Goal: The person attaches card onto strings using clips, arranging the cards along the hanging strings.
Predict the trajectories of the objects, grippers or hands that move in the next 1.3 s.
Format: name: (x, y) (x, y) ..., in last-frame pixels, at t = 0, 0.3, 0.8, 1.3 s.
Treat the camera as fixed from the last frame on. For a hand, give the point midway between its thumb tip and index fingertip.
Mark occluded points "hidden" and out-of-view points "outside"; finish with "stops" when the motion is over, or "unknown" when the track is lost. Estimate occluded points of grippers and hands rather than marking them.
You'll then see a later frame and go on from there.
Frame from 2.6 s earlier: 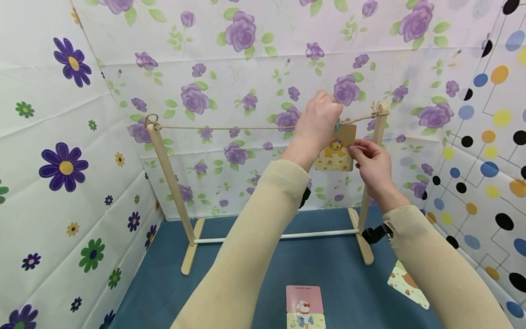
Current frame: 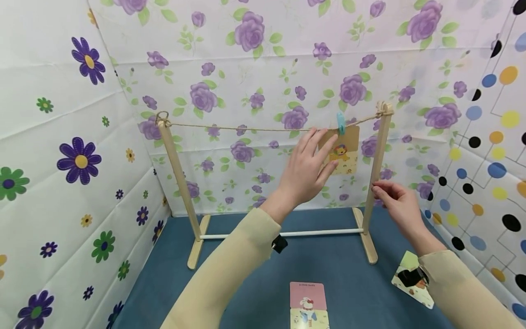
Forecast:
left hand: (332, 149) (322, 169) (284, 208) (253, 239)
right hand: (368, 184) (368, 194) (376, 219) (391, 250)

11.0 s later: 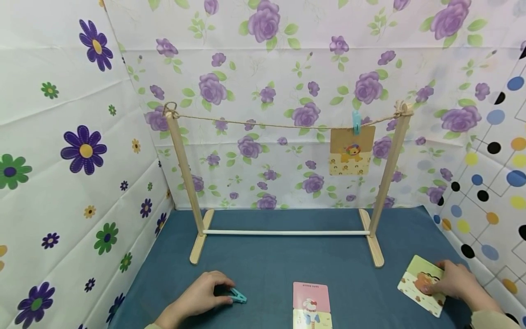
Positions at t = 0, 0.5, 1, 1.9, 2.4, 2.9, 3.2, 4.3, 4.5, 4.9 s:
green bear card: hidden (425, 283) (426, 283) (423, 279) (423, 278) (423, 273) (420, 272) (418, 267) (416, 265) (409, 262)
turquoise clothespin: (238, 296) (237, 295) (239, 295) (239, 295) (240, 294) (240, 286) (239, 282) stops
left hand: (234, 290) (234, 290) (235, 289) (236, 289) (236, 287) (236, 280) (234, 276) stops

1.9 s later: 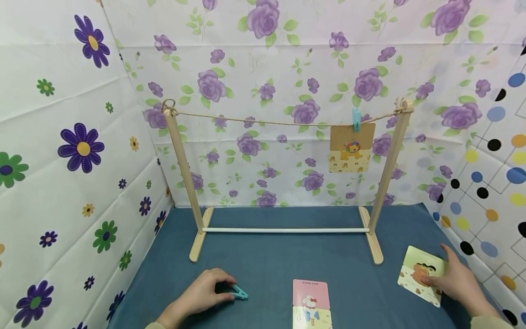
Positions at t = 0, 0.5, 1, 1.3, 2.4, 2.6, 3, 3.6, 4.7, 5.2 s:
green bear card: (422, 276) (422, 275) (422, 270) (419, 269) (417, 264) (415, 262) (408, 259) (388, 249) (339, 229) (326, 230)
turquoise clothespin: (239, 292) (240, 291) (240, 283) (239, 280) (240, 278) (241, 278) (241, 276) (241, 272) (245, 260) (247, 252)
left hand: (235, 287) (236, 285) (235, 278) (234, 274) (235, 273) (235, 273) (235, 272) (235, 268) (240, 256) (239, 249)
right hand: (424, 258) (428, 264) (432, 261) (427, 265) (423, 256) (422, 252) (417, 250) (395, 244) (347, 224) (334, 226)

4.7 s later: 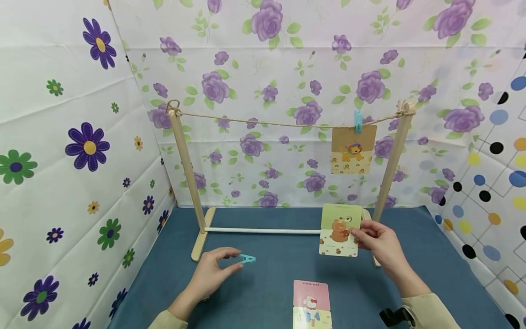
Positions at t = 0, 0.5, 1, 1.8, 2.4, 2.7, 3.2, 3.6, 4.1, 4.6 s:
green bear card: (340, 230) (327, 231) (322, 230) (314, 216) (306, 201) (303, 196) (303, 185) (304, 179) (305, 175) (305, 169)
turquoise clothespin: (247, 260) (248, 252) (247, 248) (239, 226) (254, 200) (260, 185) (267, 170) (271, 165) (273, 157) (277, 143)
left hand: (241, 256) (241, 249) (240, 244) (233, 225) (245, 199) (250, 185) (257, 168) (261, 162) (264, 153) (266, 139)
right hand: (348, 226) (335, 227) (330, 224) (323, 212) (313, 198) (312, 193) (312, 182) (313, 176) (314, 172) (313, 167)

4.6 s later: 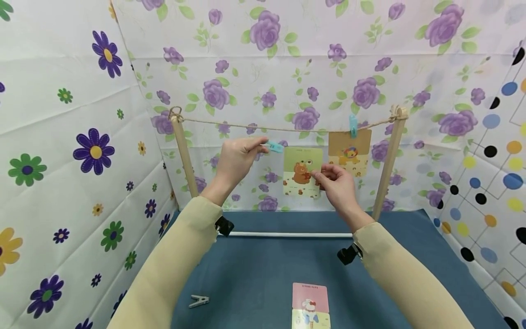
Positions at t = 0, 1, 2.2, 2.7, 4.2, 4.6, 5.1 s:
green bear card: (302, 172) (300, 162) (296, 157) stops
turquoise clothespin: (275, 147) (283, 125) (286, 118) (288, 123) (292, 131) stops
left hand: (264, 143) (272, 121) (278, 113) (279, 117) (286, 123) stops
right hand: (311, 170) (308, 160) (304, 157) stops

